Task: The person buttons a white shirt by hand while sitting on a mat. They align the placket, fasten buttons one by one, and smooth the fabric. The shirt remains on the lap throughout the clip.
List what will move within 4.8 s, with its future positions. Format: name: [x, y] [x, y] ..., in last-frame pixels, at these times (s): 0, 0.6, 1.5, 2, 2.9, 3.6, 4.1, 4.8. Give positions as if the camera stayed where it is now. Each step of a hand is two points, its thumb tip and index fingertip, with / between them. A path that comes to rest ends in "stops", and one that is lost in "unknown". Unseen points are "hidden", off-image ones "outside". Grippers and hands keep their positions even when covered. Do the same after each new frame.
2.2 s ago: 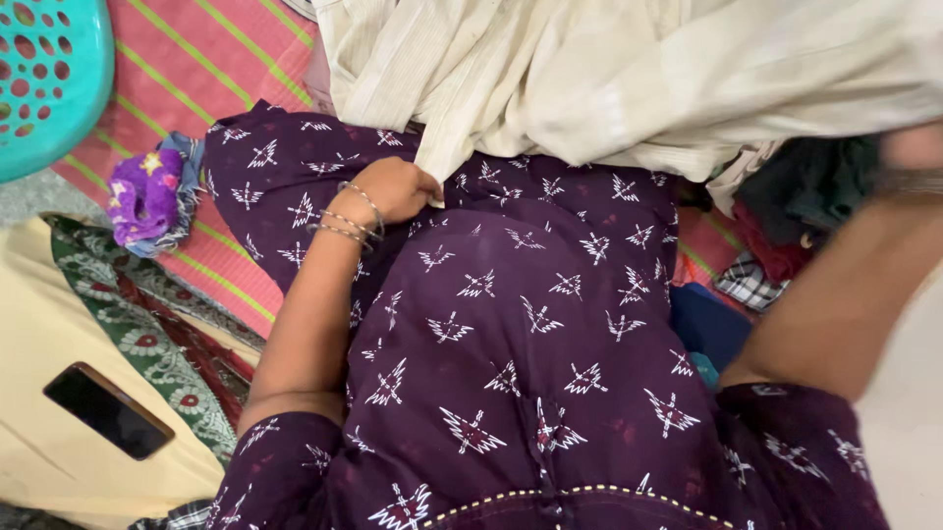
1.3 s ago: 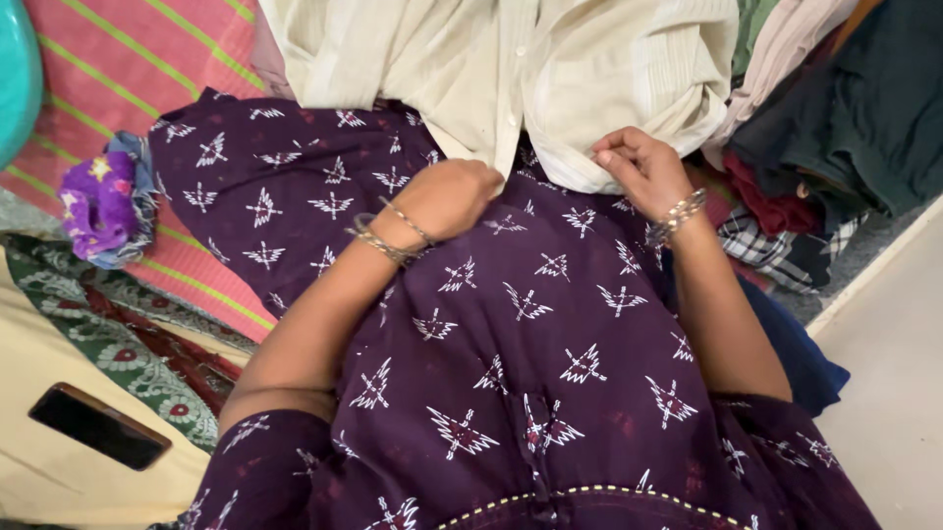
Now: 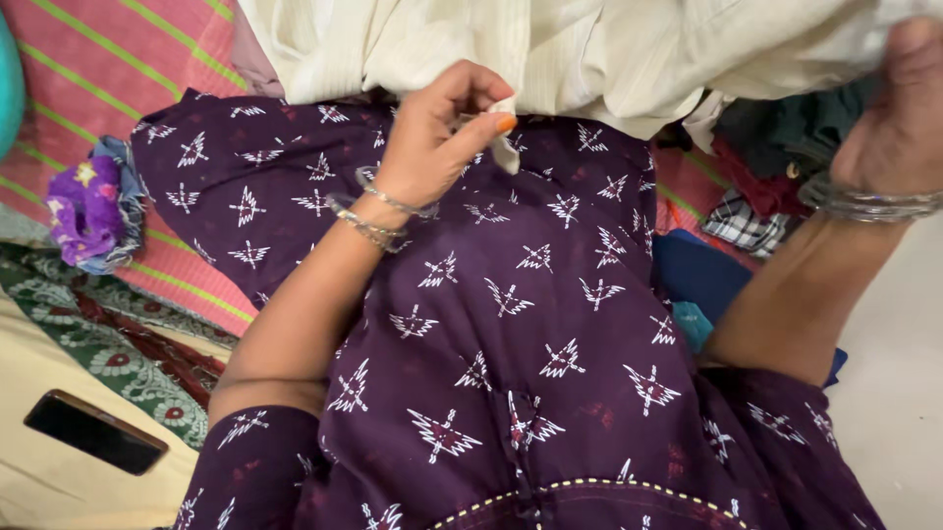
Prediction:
cream white button-up shirt: [530, 52] [491, 59] [482, 59] [485, 62] [487, 61] [476, 40] outside outside
left hand: [500, 125]/[497, 107] [496, 190]/[493, 173] [510, 151]/[502, 141] [509, 154]/[506, 141] [510, 156]/[507, 147] [491, 124]/[485, 129] outside [501, 81]/[483, 28]
right hand: [821, 62]/[837, 55] [570, 162]/[580, 149] [528, 147]/[541, 135] [526, 152]/[548, 156] [532, 158]/[541, 154] [515, 164]/[526, 150] [639, 81]/[655, 74] [687, 50]/[692, 42]

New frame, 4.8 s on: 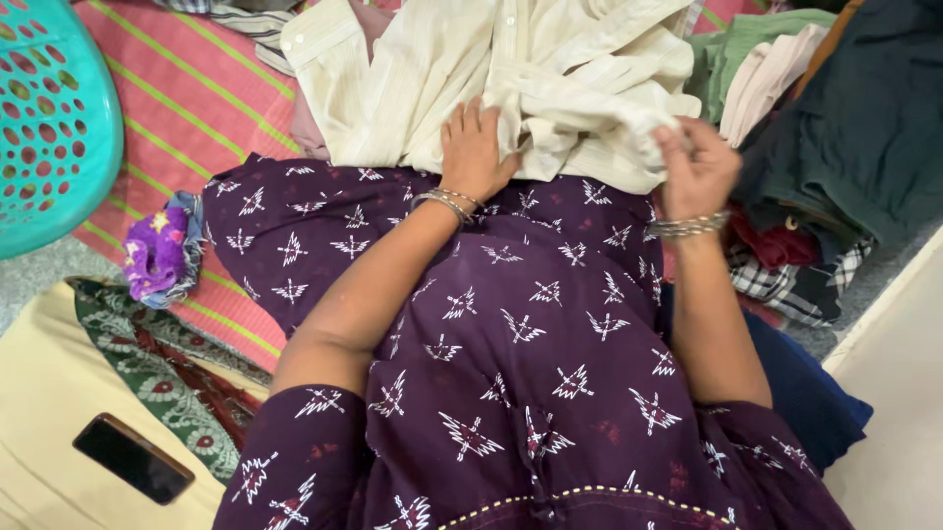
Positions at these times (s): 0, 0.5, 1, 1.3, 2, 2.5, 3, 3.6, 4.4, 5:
cream white button-up shirt: [501, 81] [514, 95] [498, 126] [499, 136] [507, 147] [501, 134] [489, 113] [494, 119] stops
left hand: [509, 156]/[494, 114] [389, 116]/[402, 115] [366, 221]/[387, 228] [351, 236]/[361, 238] [385, 206]/[379, 212] [459, 195]/[446, 187] [533, 161]/[519, 144] [514, 186]/[524, 162] [516, 181]/[508, 170] [521, 185]/[515, 179]
right hand: [664, 133]/[669, 127] [769, 158]/[762, 149] [688, 192]/[675, 191] [688, 177]/[676, 178] [642, 173]/[649, 168] [636, 155]/[638, 145] [653, 89]/[646, 89] [607, 161]/[613, 153] [550, 180]/[548, 168] [541, 185]/[539, 179]

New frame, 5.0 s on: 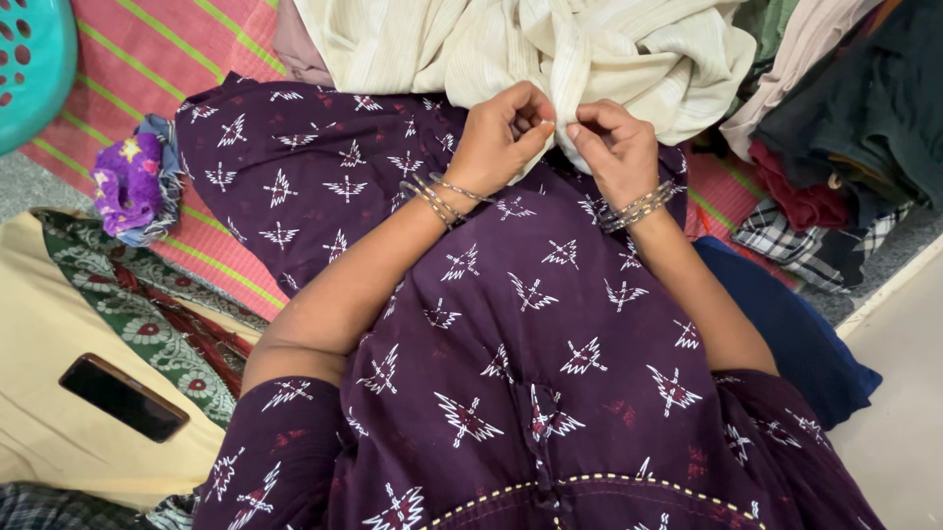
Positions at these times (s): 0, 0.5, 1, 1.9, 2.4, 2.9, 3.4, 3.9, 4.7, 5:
cream white button-up shirt: [528, 52] [522, 51] [524, 49] [524, 44] [523, 45] [521, 41] [528, 51] [521, 47] [521, 28] [527, 36]
left hand: [550, 127]/[544, 121] [542, 135]/[543, 122] [547, 130]/[537, 121] [547, 138]/[542, 131] [536, 129]/[526, 125] [549, 159]/[541, 138] [546, 221]/[574, 217] [546, 107]/[530, 126] [532, 118]/[542, 96] [521, 106]/[528, 80]
right hand: [573, 128]/[570, 121] [570, 130]/[568, 119] [570, 130]/[566, 119] [561, 143]/[569, 136] [545, 142]/[558, 135] [573, 121]/[567, 121] [601, 104]/[604, 102] [605, 103]/[607, 100] [590, 111]/[590, 98] [599, 107]/[601, 81]

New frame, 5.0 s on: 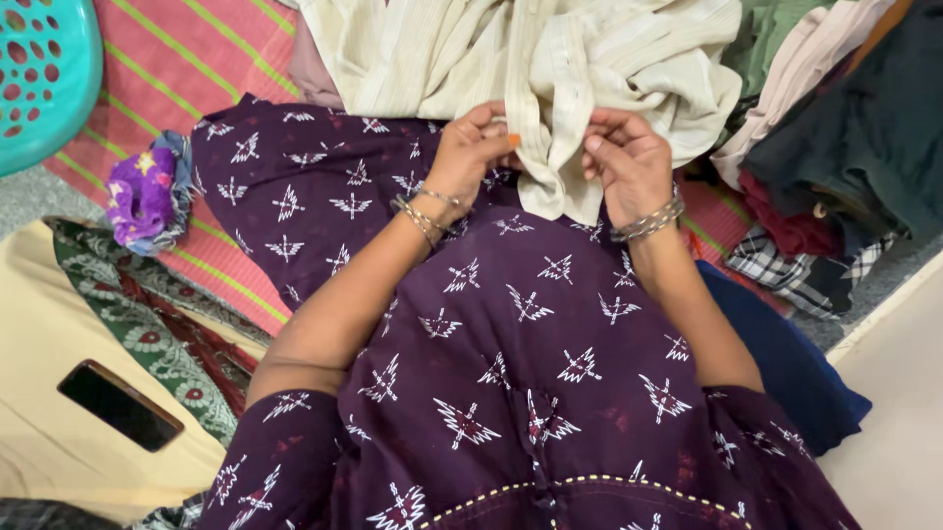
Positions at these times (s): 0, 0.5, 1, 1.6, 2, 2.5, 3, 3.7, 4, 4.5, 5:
cream white button-up shirt: [523, 74] [515, 67] [521, 45] [522, 49] [530, 75] [528, 80] [530, 77] [527, 74] stops
left hand: [517, 138]/[524, 113] [520, 151]/[526, 105] [523, 101]/[530, 97] [529, 117]/[531, 114] [532, 137]/[532, 134] [524, 132]/[516, 135] [530, 141]/[513, 138] [532, 164]/[516, 157] [531, 158]/[515, 154] [528, 153]/[516, 150] [534, 161]/[525, 155]
right hand: [592, 140]/[593, 116] [592, 131]/[597, 113] [570, 108]/[573, 97] [578, 145]/[579, 128] [569, 137]/[561, 129] [562, 145]/[562, 140] [563, 146]/[561, 136] [553, 152]/[569, 141] [543, 157]/[559, 152] [561, 163]/[550, 154] [548, 169]/[558, 160]

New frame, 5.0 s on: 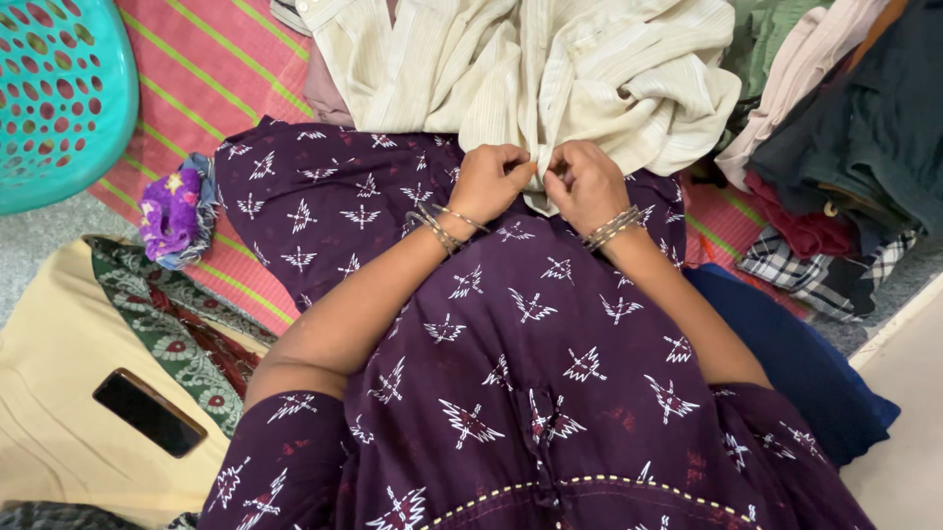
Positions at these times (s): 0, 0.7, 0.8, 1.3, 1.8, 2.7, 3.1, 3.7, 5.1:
cream white button-up shirt: [523, 79] [521, 80] [521, 79] [525, 81] [519, 56] [526, 53] [525, 56] [520, 63] [519, 67]
left hand: [536, 167]/[527, 162] [526, 165]/[524, 171] [527, 167]/[525, 173] [545, 190]/[536, 191] [533, 108]/[508, 115] [529, 116]/[518, 116] [538, 129]/[526, 124] [533, 131]/[523, 130] [525, 139]/[522, 151]
right hand: [550, 175]/[559, 165] [540, 175]/[549, 169] [540, 172]/[548, 168] [562, 135]/[568, 137] [558, 130]/[560, 128] [562, 119]/[569, 118] [553, 130]/[562, 125] [563, 131]/[554, 128] [538, 143]/[541, 140]

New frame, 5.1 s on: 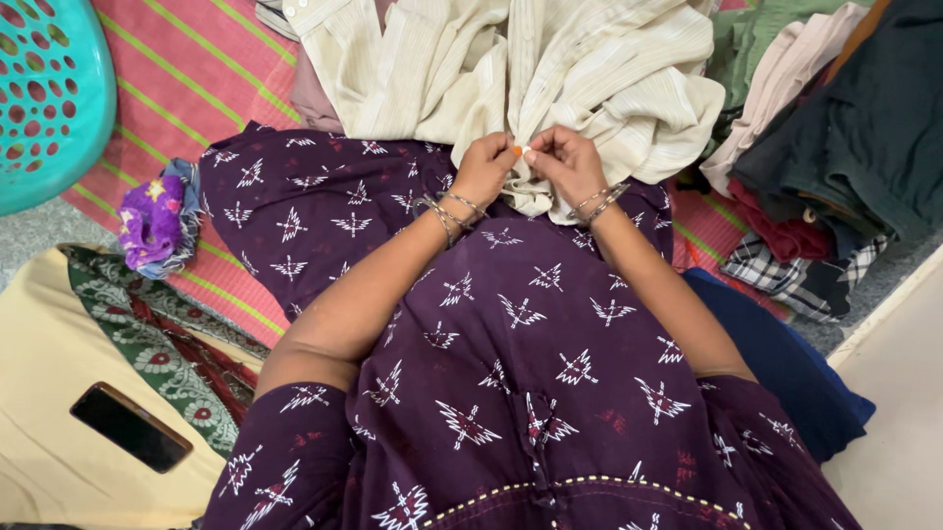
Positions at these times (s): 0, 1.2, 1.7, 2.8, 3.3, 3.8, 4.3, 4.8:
cream white button-up shirt: [513, 79] [521, 51] [520, 56] [515, 62] stops
left hand: [517, 149]/[514, 161] [527, 107]/[505, 99] [520, 115]/[505, 111] [522, 127]/[514, 123] [523, 128]/[513, 130] [510, 127]/[507, 136] [532, 156]/[521, 158] [512, 108]/[504, 126]
right hand: [531, 153]/[533, 150] [545, 117]/[546, 119] [543, 120]/[545, 117] [535, 136]/[536, 133] [527, 138]/[534, 135] [523, 134]/[528, 132] [565, 98]/[561, 103] [557, 106]/[562, 107]

